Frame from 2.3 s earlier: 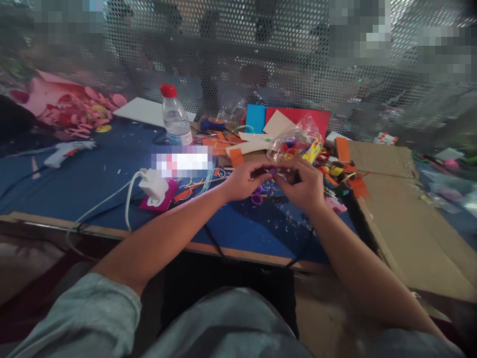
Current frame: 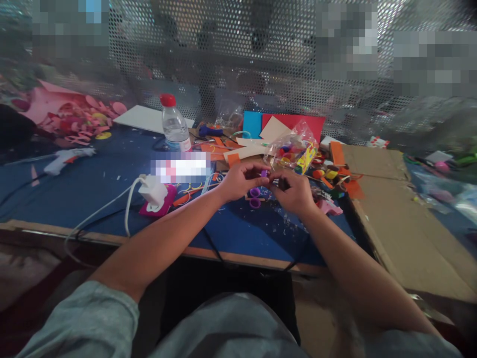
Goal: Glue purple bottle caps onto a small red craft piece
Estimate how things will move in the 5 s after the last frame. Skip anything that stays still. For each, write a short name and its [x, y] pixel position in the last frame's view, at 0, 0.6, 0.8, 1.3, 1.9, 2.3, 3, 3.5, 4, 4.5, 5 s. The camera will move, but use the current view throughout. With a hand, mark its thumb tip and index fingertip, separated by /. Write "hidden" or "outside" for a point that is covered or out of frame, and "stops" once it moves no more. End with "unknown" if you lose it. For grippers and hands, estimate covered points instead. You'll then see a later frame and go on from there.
right hand: [262, 183]/[267, 183] [261, 185]/[265, 183] [262, 183]/[266, 182] [268, 180]/[267, 181] [265, 183]/[266, 185] [268, 182]/[268, 184] [266, 181]/[266, 180] [267, 184]/[264, 185] [266, 184]/[266, 185] [268, 182]/[267, 184] [276, 175]/[273, 175]

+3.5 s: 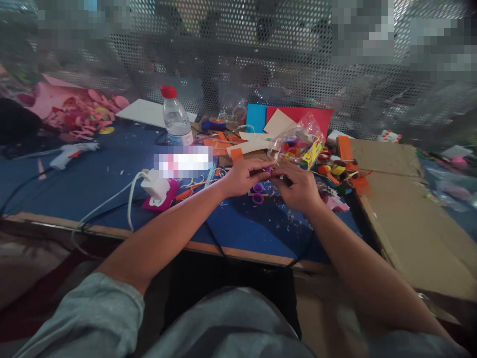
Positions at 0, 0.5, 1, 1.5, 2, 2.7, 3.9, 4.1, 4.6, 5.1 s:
left hand: [272, 175]/[279, 165] [272, 178]/[280, 166] [272, 175]/[276, 165] [274, 176]/[277, 161] [276, 180]/[271, 166] [275, 179]/[275, 168] [274, 179]/[266, 165] [276, 181]/[266, 165] [276, 186]/[267, 176] [277, 186]/[266, 178]
right hand: [270, 179]/[268, 180] [270, 179]/[270, 180] [272, 177]/[271, 179] [280, 170]/[278, 170] [274, 175]/[270, 176] [276, 175]/[273, 180] unknown

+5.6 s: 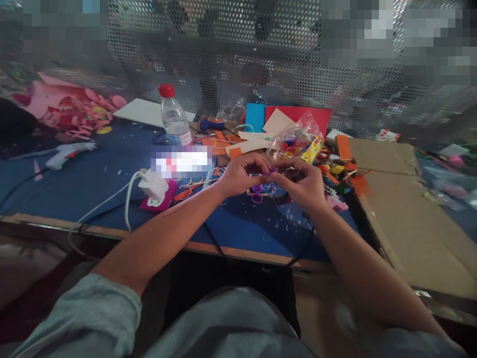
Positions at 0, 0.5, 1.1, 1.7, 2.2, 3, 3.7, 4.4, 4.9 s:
purple bottle cap: [273, 170] [273, 170] [241, 157] [244, 158] [262, 165] [267, 170] stops
purple bottle cap: [256, 188] [256, 188] [256, 188] [261, 184] [274, 170] stops
red utility knife: hidden hidden [276, 182] [271, 184] [282, 177] [287, 177] stops
left hand: [275, 184]/[266, 175] [276, 183]/[267, 171] [243, 153]/[247, 152] [247, 150]/[246, 149] [272, 177]/[266, 163] [274, 184]/[269, 168] stops
right hand: [270, 173]/[273, 168] [277, 169]/[276, 171] [265, 183]/[261, 181] [261, 188]/[257, 175] [263, 175]/[267, 167] [267, 178]/[268, 168] [266, 178]/[270, 166] [266, 178]/[275, 173] [265, 177]/[274, 171]

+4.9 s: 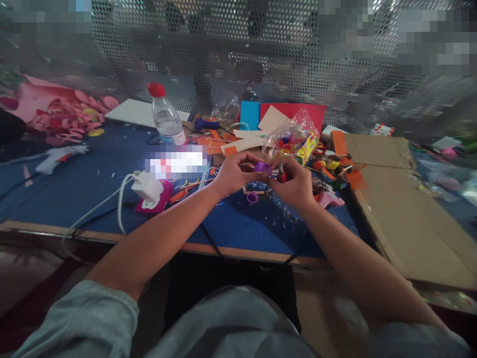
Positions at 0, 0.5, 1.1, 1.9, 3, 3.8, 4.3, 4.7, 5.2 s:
purple bottle cap: [259, 167] [258, 167] [254, 163] [254, 163] [252, 160] [241, 148] [245, 152] hidden hidden
purple bottle cap: [268, 169] [268, 171] [264, 166] [264, 164] [263, 162] [252, 149] [256, 153] [257, 158] [257, 164]
red utility knife: [283, 177] [284, 176] [285, 178] [282, 176] [284, 177] [263, 182] [266, 185] stops
pink hot glue gun: [328, 198] [328, 198] [328, 198] [328, 198] [328, 198] [328, 198] [327, 197] [326, 197] [295, 179]
left hand: [271, 179]/[261, 164] [270, 179]/[260, 164] [268, 173]/[255, 160] [269, 173]/[256, 160] [268, 169]/[254, 156] [253, 151]/[243, 143] [254, 155]/[247, 147] [251, 159]/[248, 154] [272, 164]/[264, 163]
right hand: [261, 176]/[270, 169] [259, 175]/[274, 171] [265, 174]/[269, 166] [270, 175]/[275, 179] [269, 173]/[272, 180] [259, 182]/[260, 167] unknown

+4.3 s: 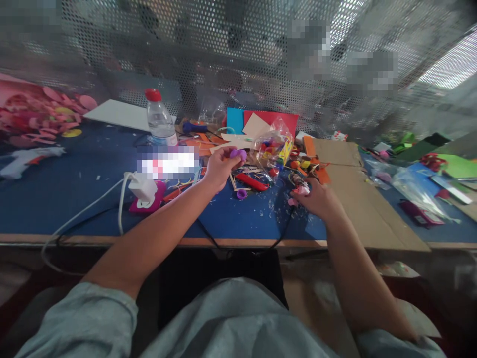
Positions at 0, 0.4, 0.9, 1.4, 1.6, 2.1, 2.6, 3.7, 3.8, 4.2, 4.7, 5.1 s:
purple bottle cap: [234, 154] hidden hidden hidden hidden hidden hidden hidden hidden hidden hidden [230, 163]
purple bottle cap: [243, 155] [243, 160] [244, 165] [245, 171] [245, 171] [245, 171] [245, 171] [245, 171] [245, 171] [247, 175] [252, 181] [253, 179]
pink hot glue gun: [302, 189] [302, 190] [278, 173] [267, 155] [274, 146] [274, 141] [277, 146] [282, 152] [283, 153] [284, 152] [283, 153] [286, 156]
left hand: [243, 156]/[236, 149] [240, 160]/[237, 156] [258, 163]/[252, 163] [245, 148]/[237, 156] [243, 150]/[236, 156] [230, 158]/[228, 156] [238, 175]/[245, 175] [236, 178]/[244, 179] [236, 177]/[244, 179] [243, 185]/[251, 189] [245, 179]/[255, 180] [237, 165]/[240, 157]

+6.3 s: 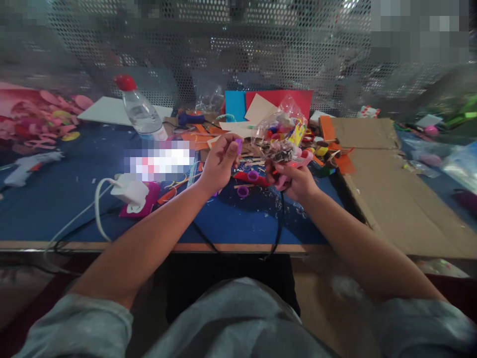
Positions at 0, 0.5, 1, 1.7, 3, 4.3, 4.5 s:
purple bottle cap: [238, 145] [249, 153] stops
left hand: [239, 140]/[241, 144] [246, 157]/[247, 149] [251, 164]/[248, 152] [251, 162]/[248, 153] [250, 161]/[249, 153] [249, 160]/[248, 152] [247, 159]/[248, 150]
right hand: [274, 167]/[276, 163] [273, 175]/[273, 169] [267, 181]/[270, 168] [268, 180]/[271, 166] [268, 181]/[273, 172] stops

